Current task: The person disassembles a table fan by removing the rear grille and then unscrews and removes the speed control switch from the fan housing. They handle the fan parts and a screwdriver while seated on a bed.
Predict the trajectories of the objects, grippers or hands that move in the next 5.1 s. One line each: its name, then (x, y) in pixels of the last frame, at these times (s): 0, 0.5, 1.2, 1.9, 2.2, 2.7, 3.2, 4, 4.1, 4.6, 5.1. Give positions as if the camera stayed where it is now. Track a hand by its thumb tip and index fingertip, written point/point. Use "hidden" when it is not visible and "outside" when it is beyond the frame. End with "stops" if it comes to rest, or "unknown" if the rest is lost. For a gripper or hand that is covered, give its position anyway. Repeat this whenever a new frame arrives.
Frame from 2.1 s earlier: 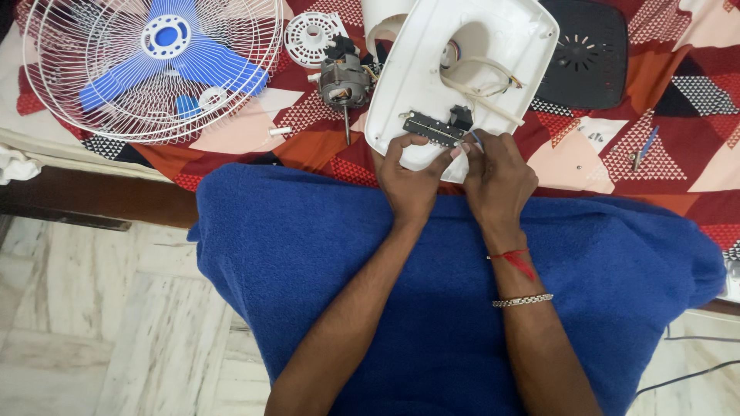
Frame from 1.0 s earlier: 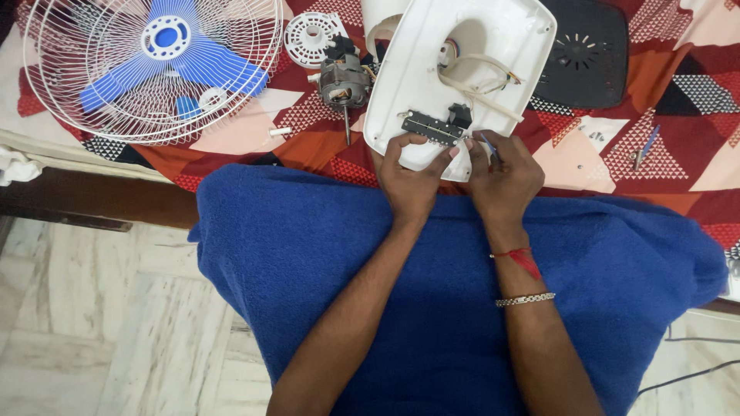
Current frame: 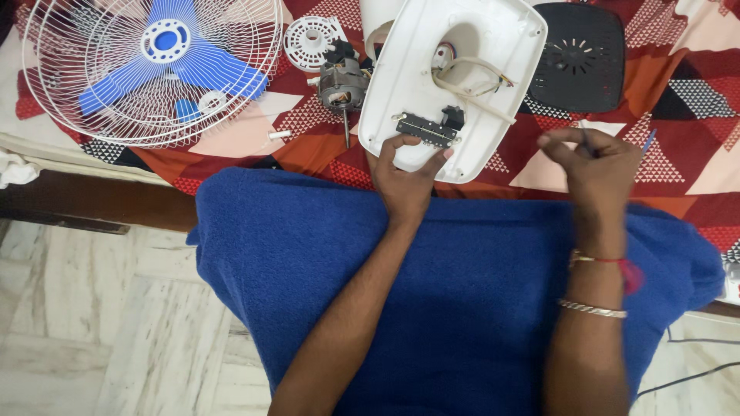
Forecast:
small blue screwdriver: (585, 141) hidden hidden (602, 172) (604, 165) (607, 152) (639, 152) (689, 151) (679, 147) (664, 153) (664, 153)
right hand: (546, 143)/(551, 138) (597, 165)/(605, 166) (609, 161)/(612, 169) (583, 185)/(601, 182) (589, 176)/(604, 179) (592, 163)/(596, 167) (618, 146)/(612, 160) (690, 159)/(687, 147) (682, 157)/(681, 143) (707, 154)/(693, 155) (731, 134)/(714, 125)

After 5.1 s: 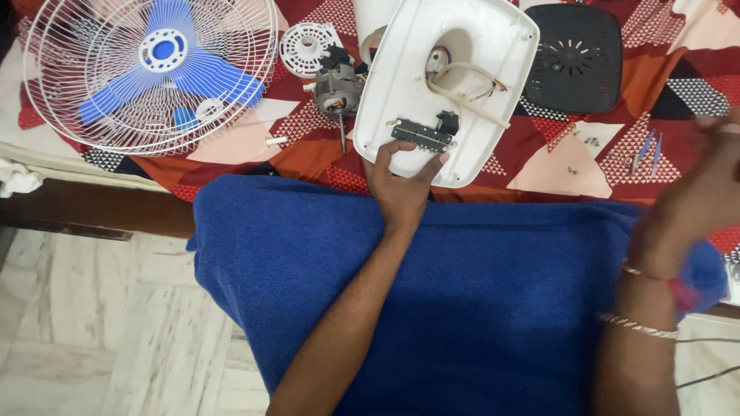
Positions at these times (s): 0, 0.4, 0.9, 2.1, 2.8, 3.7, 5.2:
white fan base housing: (445, 88) (445, 85) (445, 83) (470, 83) (457, 76) (439, 73) (445, 73)
speed switch with blue buttons: (421, 136) (423, 134) (422, 129) (444, 131) (468, 123) (574, 108) (637, 104)
left hand: (445, 155)/(413, 148) (445, 155)/(410, 149) (398, 150)/(349, 127) (397, 145)/(406, 134) (387, 142)/(400, 134) (380, 144)/(391, 138) (385, 151)/(395, 139)
right hand: (722, 134)/(705, 125) (477, 152)/(485, 129) (434, 165)/(437, 123) (446, 150)/(460, 121) (467, 147)/(481, 113) (596, 113)/(563, 127) (665, 112)/(660, 111)

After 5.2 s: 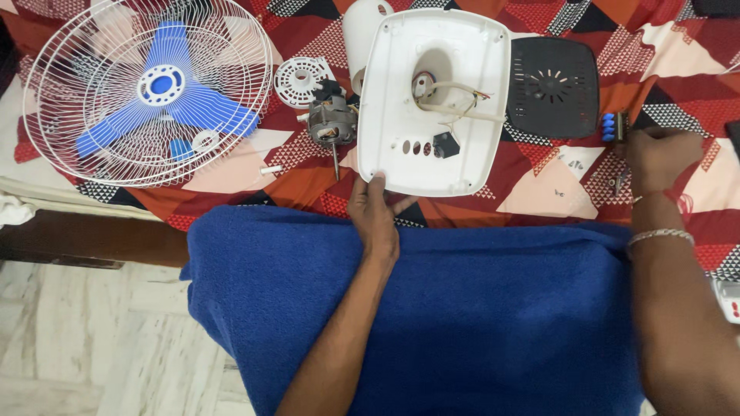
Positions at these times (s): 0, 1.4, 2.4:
white fan base housing: (432, 102) (439, 117) (439, 117)
small black capacitor: (445, 144) (420, 106) (392, 102)
white power cord: (456, 111) (437, 91) (423, 86)
left hand: (378, 174)/(387, 163) (384, 183)/(389, 165) (387, 188)/(390, 165)
right hand: (640, 135)/(636, 133) (450, 104)/(455, 86) (414, 98)/(443, 80)

